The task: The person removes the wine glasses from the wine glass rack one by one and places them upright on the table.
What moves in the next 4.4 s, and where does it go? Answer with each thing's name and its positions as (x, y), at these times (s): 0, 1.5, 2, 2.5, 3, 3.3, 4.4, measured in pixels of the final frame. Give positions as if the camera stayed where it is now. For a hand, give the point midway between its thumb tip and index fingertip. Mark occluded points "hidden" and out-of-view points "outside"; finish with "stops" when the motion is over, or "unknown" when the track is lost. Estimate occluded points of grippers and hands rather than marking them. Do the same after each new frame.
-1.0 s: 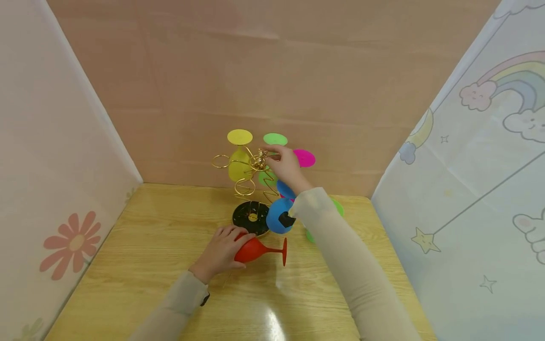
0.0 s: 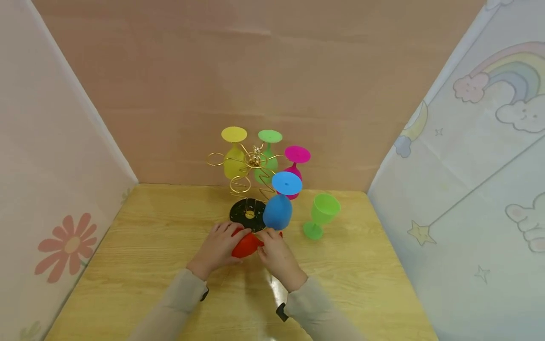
red plastic wine glass: (251, 243) (252, 246) (253, 247) (256, 249) (263, 249) (272, 252) (320, 235)
left hand: (249, 250) (251, 252) (253, 253) (249, 240) (231, 207) (223, 189) (251, 148)
right hand: (261, 244) (266, 247) (266, 249) (273, 257) (281, 261) (288, 265) (315, 241)

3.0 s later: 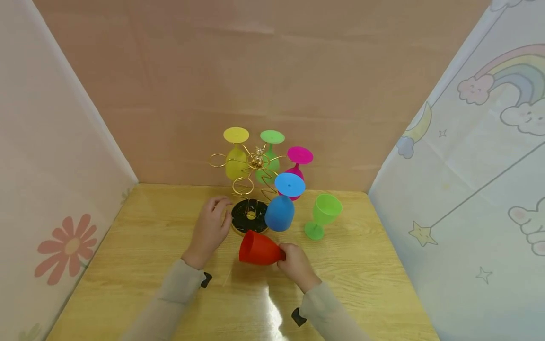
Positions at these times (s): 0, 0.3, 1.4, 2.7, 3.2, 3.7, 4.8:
red plastic wine glass: (265, 250) (281, 264) (327, 242) (330, 239) (333, 237) (334, 233) (332, 237)
left hand: (233, 208) (226, 191) (254, 150) (267, 152) stops
right hand: (283, 263) (290, 266) (317, 242) (318, 244) (319, 243) (320, 242) (328, 248)

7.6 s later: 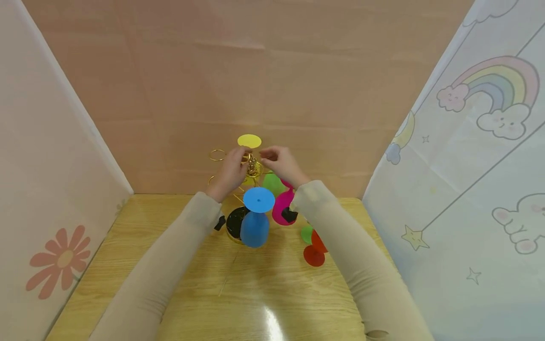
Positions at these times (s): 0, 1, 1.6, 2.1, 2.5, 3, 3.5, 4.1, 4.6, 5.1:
left hand: (253, 157) (234, 192) (240, 214) (257, 227) (259, 227) (259, 227) (258, 227) (258, 225) (258, 222) (256, 220)
right hand: (262, 156) (251, 160) stops

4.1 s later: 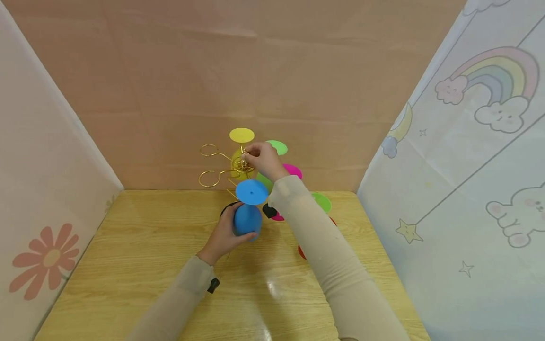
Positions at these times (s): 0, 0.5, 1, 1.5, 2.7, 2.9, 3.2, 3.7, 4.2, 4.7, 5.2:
blue plastic wine glass: (249, 212) (248, 210) (246, 207) (243, 204) (234, 206) (232, 208) (230, 211) (228, 216) (226, 222) (232, 228) (235, 231)
left hand: (252, 219) (252, 216) (249, 214) (246, 211) (236, 213) (235, 214) (233, 217) (232, 221) (229, 228) (231, 236) (233, 238)

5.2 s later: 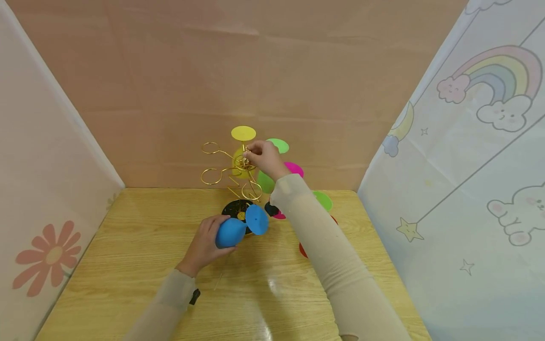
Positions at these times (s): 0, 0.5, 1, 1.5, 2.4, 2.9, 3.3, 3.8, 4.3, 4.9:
blue plastic wine glass: (237, 229) (239, 231) (242, 232) (244, 233) (247, 234) (245, 235) (246, 236) stops
left hand: (235, 236) (235, 237) (237, 236) (239, 237) (242, 239) (240, 239) (241, 240) (243, 242) stops
right hand: (246, 152) (246, 152) (246, 151) (247, 152) (247, 149) (272, 155) (278, 207) (258, 235) stops

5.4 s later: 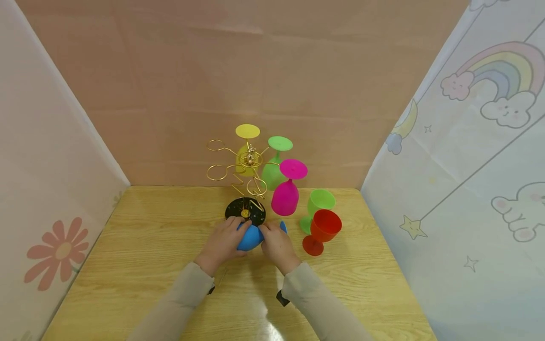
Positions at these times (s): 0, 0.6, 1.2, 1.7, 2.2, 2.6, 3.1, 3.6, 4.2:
blue plastic wine glass: (254, 236) (259, 239) (266, 239) (286, 241) (303, 249) (312, 253) (321, 255) (327, 252) (326, 243)
left hand: (253, 241) (255, 233) (245, 198) (249, 168) (253, 153) (259, 147) (258, 147) stops
right hand: (265, 235) (271, 240) (280, 248) (290, 248) (304, 255) (313, 260) (322, 259) (327, 255) (326, 248)

